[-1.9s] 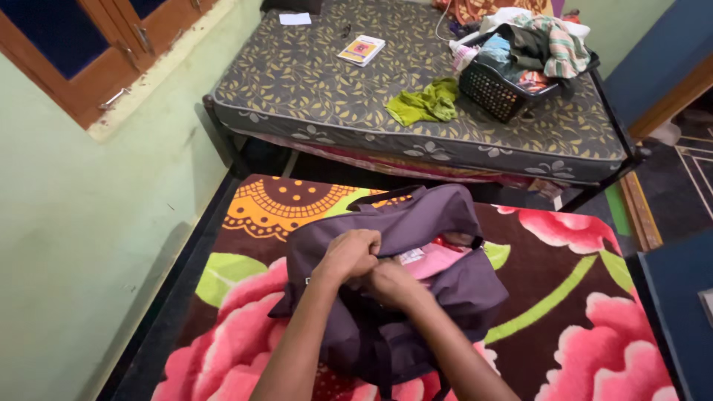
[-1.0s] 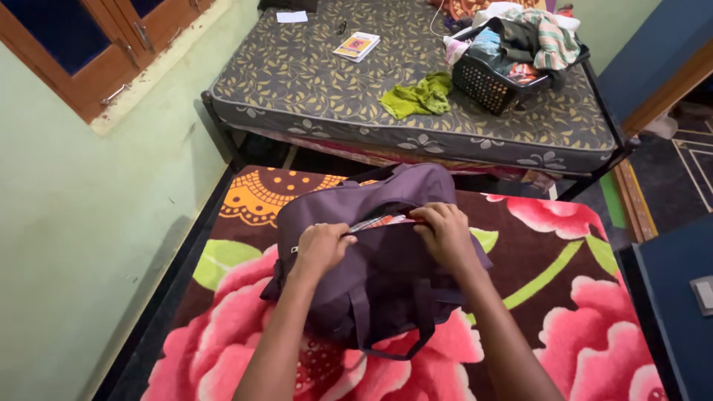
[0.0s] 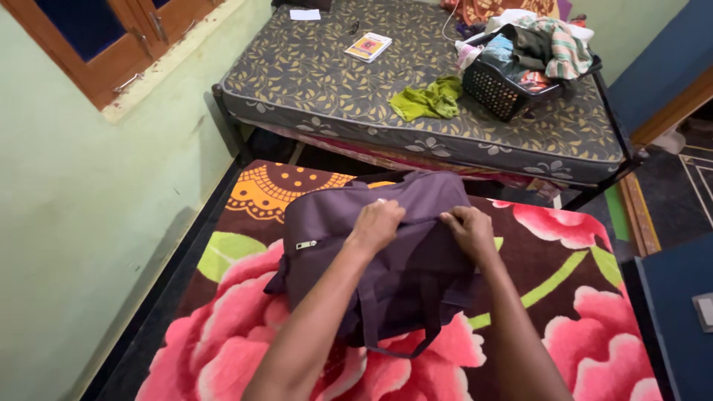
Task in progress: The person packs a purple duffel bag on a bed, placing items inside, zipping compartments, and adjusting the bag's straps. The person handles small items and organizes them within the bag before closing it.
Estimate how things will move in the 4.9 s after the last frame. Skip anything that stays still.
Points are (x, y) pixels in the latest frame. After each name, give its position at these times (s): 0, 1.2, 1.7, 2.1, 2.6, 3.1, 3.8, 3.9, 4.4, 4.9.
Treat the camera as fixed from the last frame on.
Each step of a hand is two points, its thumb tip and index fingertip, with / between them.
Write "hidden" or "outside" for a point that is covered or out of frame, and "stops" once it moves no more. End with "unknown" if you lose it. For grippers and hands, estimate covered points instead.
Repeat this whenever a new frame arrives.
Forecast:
left hand: (392, 217)/(395, 217) (315, 242)/(297, 247) (309, 238)/(302, 248) (319, 241)/(315, 232) (273, 256)/(263, 244) (359, 266)/(351, 221) (361, 247)/(368, 227) (359, 246)/(368, 230) (347, 254)/(356, 240) (351, 264)/(354, 247)
right hand: (442, 214)/(449, 214) (365, 257)/(361, 240) (368, 263)/(363, 241) (367, 261)/(363, 239) (366, 260)/(367, 244) (382, 295)/(382, 292) (402, 251)/(406, 215) (398, 264)/(410, 221) (415, 254)/(415, 225) (422, 269)/(420, 238)

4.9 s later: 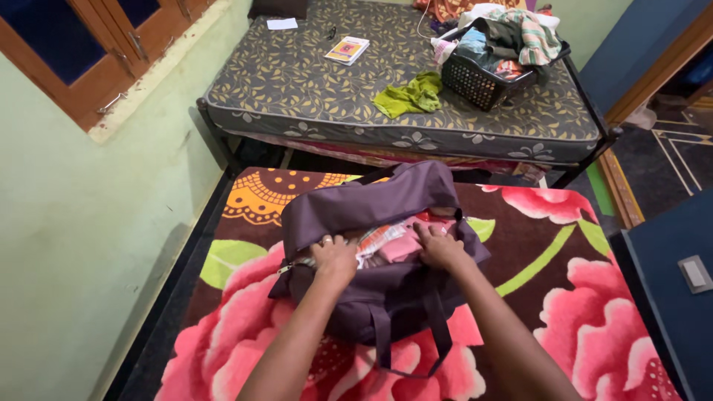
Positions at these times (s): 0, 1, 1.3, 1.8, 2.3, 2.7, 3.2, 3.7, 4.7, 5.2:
left hand: (351, 254)/(353, 239) (401, 239)/(398, 219) (391, 235)/(388, 233) (369, 238)/(364, 219) (371, 240)/(379, 238) (349, 252)/(349, 227) (341, 268)/(333, 246) (334, 258)/(340, 238) (346, 285)/(334, 271) (344, 283)/(339, 281)
right hand: (420, 253)/(416, 223) (412, 344)/(415, 342) (395, 314)/(389, 315) (418, 340)/(415, 333) (445, 225)/(438, 208) (436, 205)/(428, 199) (393, 245)/(395, 233) (389, 248)/(402, 233) (443, 255)/(439, 230) (457, 255)/(456, 250)

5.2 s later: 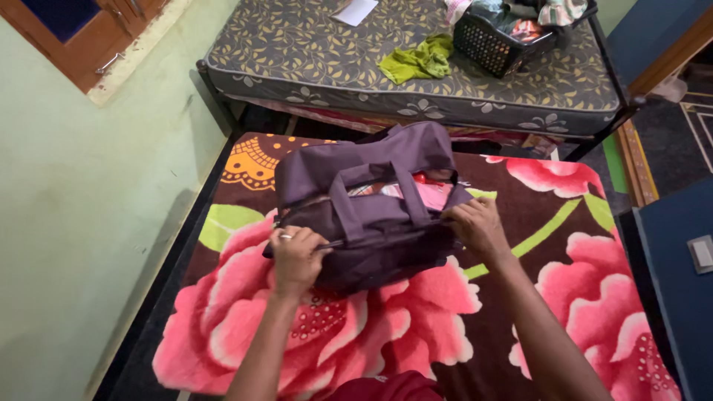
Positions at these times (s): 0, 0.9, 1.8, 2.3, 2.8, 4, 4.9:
left hand: (330, 249)/(324, 246) (321, 246)/(315, 246) (376, 236)/(369, 214) (364, 231)/(351, 199) (356, 215)/(343, 179) (285, 235)/(277, 223) (281, 249)/(281, 238)
right hand: (446, 225)/(445, 221) (466, 232)/(472, 227) (459, 219)/(445, 213) (460, 231)/(448, 229) (456, 203)/(455, 200) (455, 165)/(455, 156) (336, 240)/(332, 229)

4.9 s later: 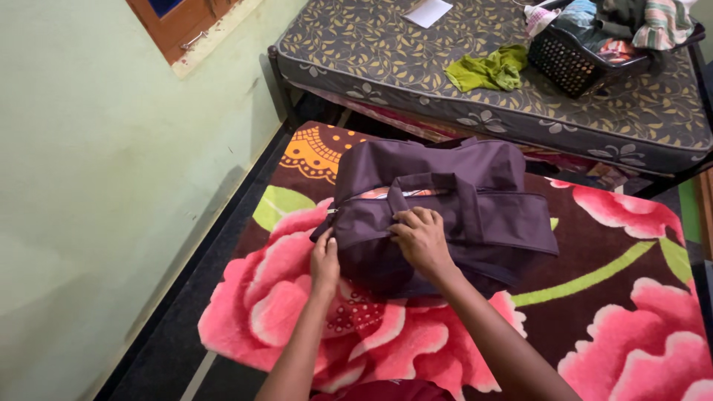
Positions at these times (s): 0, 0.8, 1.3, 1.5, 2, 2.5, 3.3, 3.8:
left hand: (332, 237)/(332, 226) (398, 258)/(394, 248) (374, 297)/(367, 289) (376, 290)/(374, 290) (387, 296)/(387, 302) (447, 293)/(442, 294) (432, 318)/(431, 309) (408, 324)/(411, 313)
right hand: (391, 238)/(390, 227) (421, 283)/(422, 277) (415, 293)/(418, 283) (413, 324)/(409, 307) (414, 306)/(412, 301) (450, 304)/(445, 286) (497, 296)/(499, 294) (454, 300)/(456, 291)

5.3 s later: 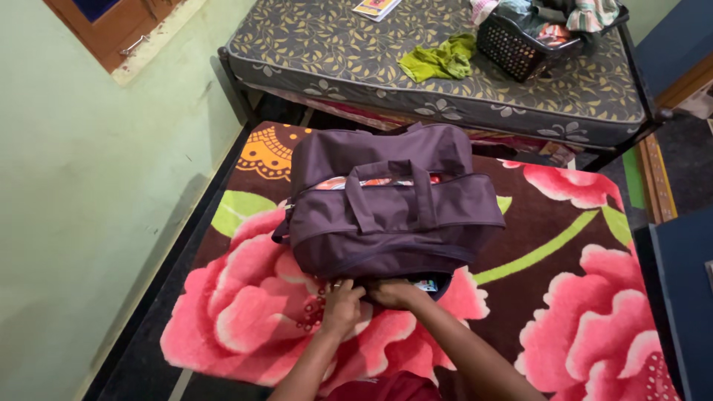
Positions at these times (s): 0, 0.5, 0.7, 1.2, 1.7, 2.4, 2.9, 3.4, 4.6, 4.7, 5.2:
purple duffel bag: (390, 206) (388, 209) (389, 209) (384, 211) (388, 213) (384, 211) (374, 211) (377, 207) (367, 211) (365, 212) (371, 214)
left hand: (357, 299)/(364, 294) (359, 303)/(361, 296) (360, 304)/(361, 297) (360, 307)/(361, 299) (363, 299)/(363, 291) (367, 293)/(362, 289) (372, 287)/(370, 283) (339, 288)/(335, 291) (350, 264)/(346, 273) (361, 263)/(356, 270) (360, 276)/(351, 267)
right hand: (367, 293)/(361, 283) (368, 281)/(370, 265) (374, 285)/(372, 274) (388, 287)/(392, 279) (444, 278)/(450, 260) (405, 286)/(408, 282) (373, 290)/(379, 290) (384, 278)/(383, 274) (381, 265)/(379, 257) (373, 272)/(370, 259) (363, 267)/(371, 266)

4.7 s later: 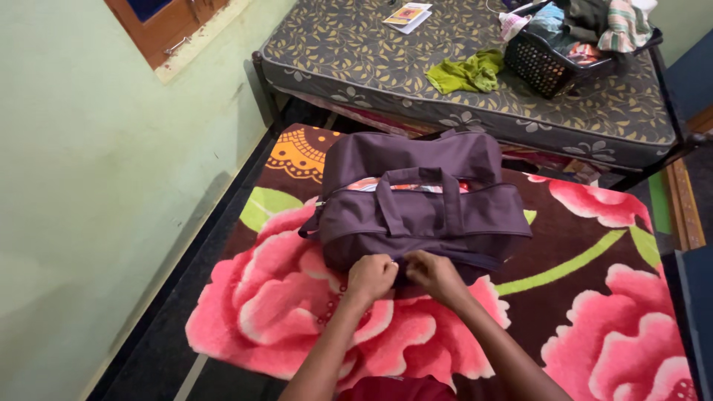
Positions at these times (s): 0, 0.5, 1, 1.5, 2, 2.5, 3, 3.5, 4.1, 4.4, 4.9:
small dark green bottle: hidden hidden hidden hidden hidden hidden (393, 290) (366, 285) (389, 291) (413, 273) (425, 280)
white, blue and red toiletry pack: hidden hidden (377, 290) (377, 290) (367, 286) (429, 269) (489, 321) (492, 311) (496, 299) stops
left hand: (396, 262)/(389, 269) (397, 273)/(388, 265) (418, 319)/(419, 294) (407, 339)/(417, 327) (402, 352)/(413, 329) (377, 297)/(378, 293) (387, 298)/(382, 289) (362, 292)/(355, 283) (379, 301)/(386, 291) (406, 283)/(403, 267) (435, 291)/(430, 266)
right hand: (409, 272)/(406, 259) (400, 265)/(407, 265) (506, 272)/(513, 271) (404, 298)/(401, 290) (377, 298)/(377, 287) (433, 283)/(443, 274) (491, 330)/(496, 327) (472, 286)/(473, 288) (418, 299)/(410, 278) (425, 281)/(420, 270) (439, 280)/(421, 271)

